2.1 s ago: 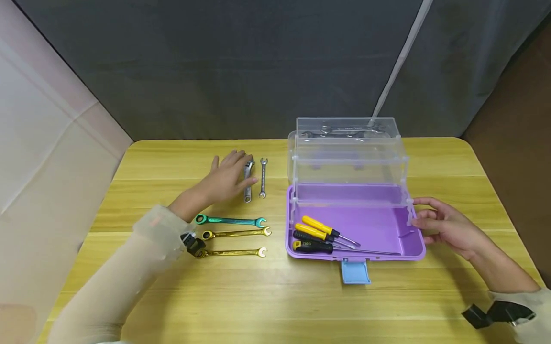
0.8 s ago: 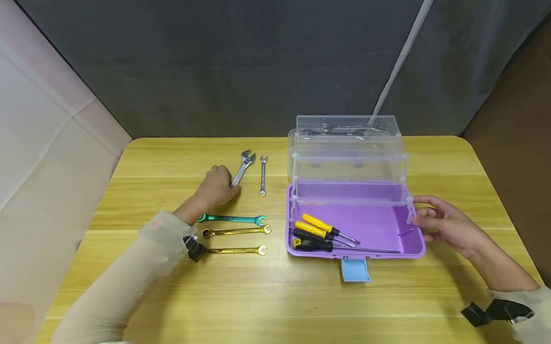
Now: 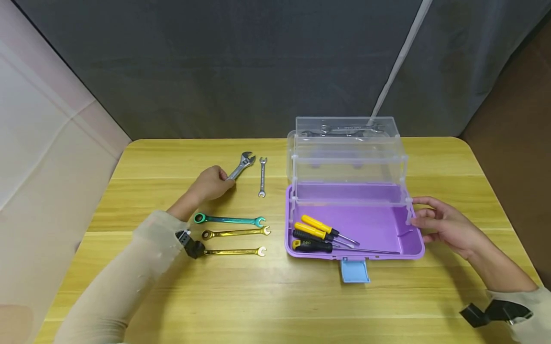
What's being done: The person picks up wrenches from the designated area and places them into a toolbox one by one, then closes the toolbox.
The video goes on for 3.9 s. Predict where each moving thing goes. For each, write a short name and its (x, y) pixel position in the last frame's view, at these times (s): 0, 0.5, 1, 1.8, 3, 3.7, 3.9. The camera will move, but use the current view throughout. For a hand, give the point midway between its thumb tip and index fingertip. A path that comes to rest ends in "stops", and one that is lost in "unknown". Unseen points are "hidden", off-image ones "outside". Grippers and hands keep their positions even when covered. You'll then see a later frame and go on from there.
silver adjustable wrench: (238, 170) (234, 165) (234, 163) (233, 155) (238, 138) (259, 127) (268, 126)
left hand: (219, 182) (221, 169) (219, 165) (218, 156) (222, 142) (243, 132) (249, 130)

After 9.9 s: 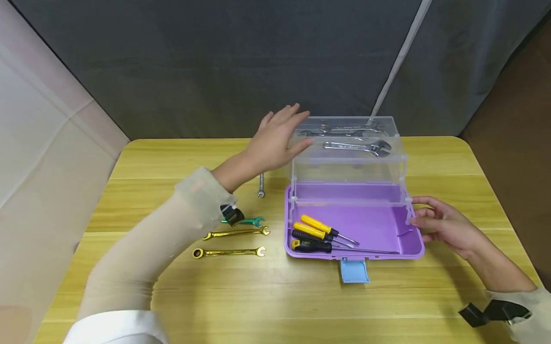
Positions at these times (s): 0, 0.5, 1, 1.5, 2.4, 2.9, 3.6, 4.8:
small silver open-end wrench: (262, 180) (262, 180) (262, 180) (262, 180) (254, 173) (251, 171) (248, 166) (250, 155)

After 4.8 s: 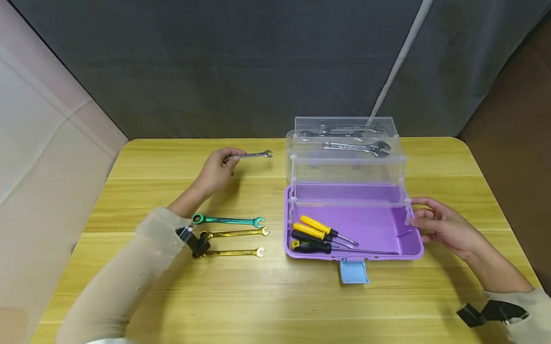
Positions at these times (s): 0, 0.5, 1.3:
small silver open-end wrench: (250, 155) (249, 148) (262, 138)
left hand: (230, 155) (230, 149) (242, 140)

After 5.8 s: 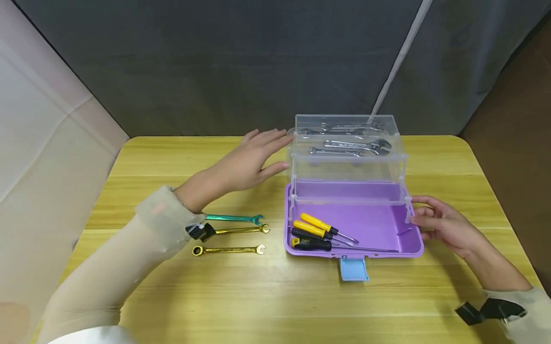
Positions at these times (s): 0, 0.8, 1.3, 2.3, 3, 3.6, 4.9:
green ratchet wrench: (229, 218) (229, 218) (229, 218) (229, 217) (229, 214) (228, 211) (231, 189)
left hand: (280, 153) (241, 182) (219, 201) (201, 218) (202, 213) (209, 209) (208, 190)

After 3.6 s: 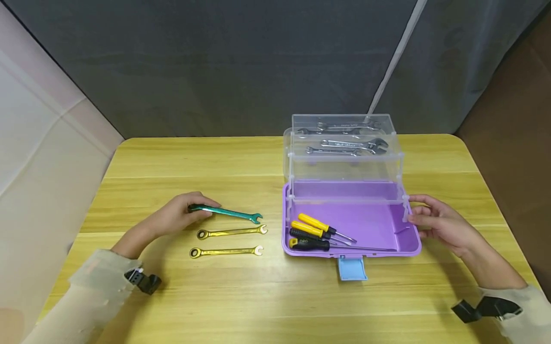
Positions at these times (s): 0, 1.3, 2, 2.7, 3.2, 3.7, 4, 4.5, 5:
green ratchet wrench: (226, 212) (228, 190) (254, 177) (289, 170) (313, 169) (327, 169) (326, 172) (331, 173) (336, 166)
left hand: (206, 210) (205, 191) (231, 180) (264, 172) (289, 168) (303, 168) (304, 170) (297, 177) (300, 174)

